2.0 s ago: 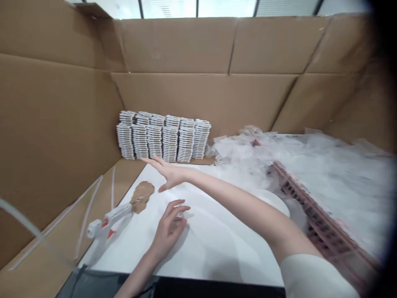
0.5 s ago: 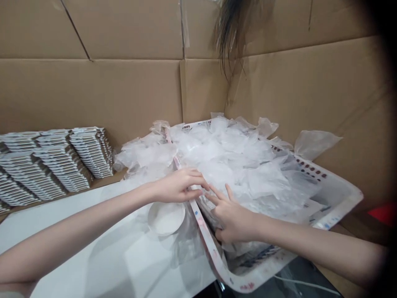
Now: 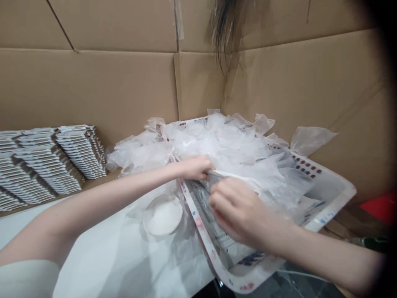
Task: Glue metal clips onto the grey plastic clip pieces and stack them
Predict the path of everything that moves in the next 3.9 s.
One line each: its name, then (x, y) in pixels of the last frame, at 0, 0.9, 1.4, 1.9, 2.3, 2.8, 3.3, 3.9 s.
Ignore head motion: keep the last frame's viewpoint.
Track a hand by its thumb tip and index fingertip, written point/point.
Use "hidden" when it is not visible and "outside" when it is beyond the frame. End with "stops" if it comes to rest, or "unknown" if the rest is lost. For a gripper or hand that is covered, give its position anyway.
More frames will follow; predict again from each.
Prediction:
folded newspaper sheets with red masthead: (245, 189) (244, 165) (240, 188) (256, 157) (256, 151) (265, 136) (262, 127) (260, 125)
left hand: (208, 178)/(208, 180) (214, 157)/(209, 156) (194, 167)/(203, 162) (206, 139)/(210, 137) (205, 130)/(210, 130) (202, 120)/(211, 119) (203, 119)/(215, 113) (203, 119)/(214, 115)
right hand: (219, 207)/(214, 208) (215, 205)/(216, 207) (224, 181)/(225, 185) (196, 179)/(193, 179) (174, 162)/(174, 152) (182, 160)/(185, 153) unknown

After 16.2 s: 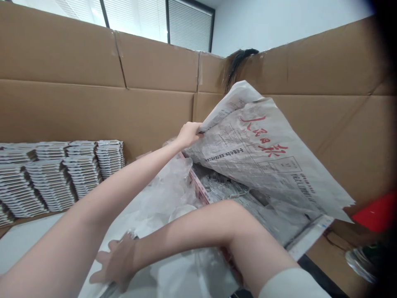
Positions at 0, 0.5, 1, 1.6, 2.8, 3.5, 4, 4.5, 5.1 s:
folded newspaper sheets with red masthead: (261, 153) (255, 135) (245, 130) (251, 140) (249, 141) (254, 145) (250, 140) stops
clear bag of metal clips: (110, 288) (128, 296) stops
clear bag of metal clips: (126, 244) (122, 258) stops
clear bag of metal clips: hidden hidden (219, 197) (219, 197) (215, 189) (140, 233) (139, 229) stops
left hand: (200, 135)/(204, 134) (198, 130)/(199, 129) (194, 133)/(191, 134) (195, 134)/(192, 135) (193, 133)/(194, 134) (191, 135)/(191, 135) (192, 134)/(191, 134) (191, 133)/(188, 133) (192, 134)/(187, 134)
right hand: (118, 270)/(99, 286) (196, 199)/(190, 193) (229, 202)/(228, 196) (225, 214)/(216, 193) (211, 211)/(205, 192) (149, 255)/(133, 231) (167, 209)/(160, 200) (220, 210)/(216, 185) (226, 215)/(216, 189)

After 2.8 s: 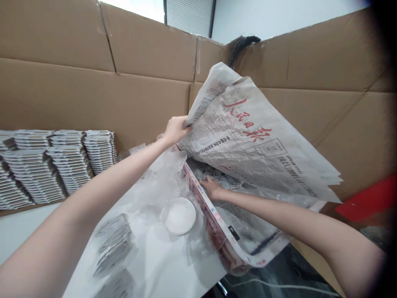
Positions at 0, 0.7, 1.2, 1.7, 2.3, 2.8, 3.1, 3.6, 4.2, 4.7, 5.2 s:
folded newspaper sheets with red masthead: (245, 139) (249, 143) (246, 138) (245, 134) (244, 137) (246, 143) (246, 143) (240, 159) (209, 213) (209, 213) (229, 212)
clear bag of metal clips: (208, 184) (133, 227) (131, 222) stops
clear bag of metal clips: hidden hidden hidden (211, 190) (211, 190) (214, 191) (217, 195) (228, 208) (110, 247) (137, 228) (137, 228)
left hand: (189, 128)/(190, 128) (187, 129)/(187, 130) (188, 128)/(187, 129) (187, 128)/(184, 128) (187, 128)/(183, 128) (187, 130)/(183, 130) (187, 130)/(184, 131) (191, 142)/(194, 140) (112, 178)/(125, 169) (74, 251)/(87, 233) (202, 206)/(210, 163)
right hand: (204, 204)/(199, 187) (142, 247)/(125, 225) (160, 203)/(154, 195) (212, 203)/(209, 180) (217, 208)/(209, 184) (222, 199)/(211, 191) (223, 202)/(214, 191) (236, 219)/(218, 202) (115, 268)/(98, 249) outside (228, 234)/(220, 222)

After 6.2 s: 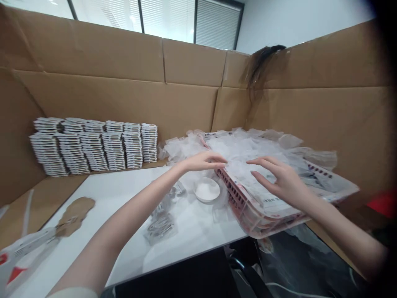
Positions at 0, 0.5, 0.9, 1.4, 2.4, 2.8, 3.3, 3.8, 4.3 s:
clear bag of metal clips: (159, 209) (155, 203) (139, 195) (146, 198) (148, 198) (137, 197) (135, 191) (136, 205) (138, 228)
clear bag of metal clips: (171, 196) (171, 196) (153, 193) (151, 226) (151, 226) (151, 226) (151, 226) (152, 234) (155, 236)
clear bag of metal clips: (177, 189) (177, 189) (153, 184) (159, 185) stops
left hand: (226, 166)/(230, 164) (143, 203)/(146, 191) (139, 205)/(139, 189) (142, 199)/(144, 199) (145, 196)/(143, 206) (127, 195)/(127, 198) (117, 192)/(116, 193) (141, 200)/(142, 206) (155, 238)/(153, 238)
right hand: (254, 173)/(246, 164) (148, 217)/(148, 194) (161, 197)/(158, 183) (153, 201)/(152, 193) (148, 200)/(155, 198) (159, 193)/(159, 193) (165, 196)/(164, 199) (168, 191)/(165, 193) (168, 191)/(167, 195)

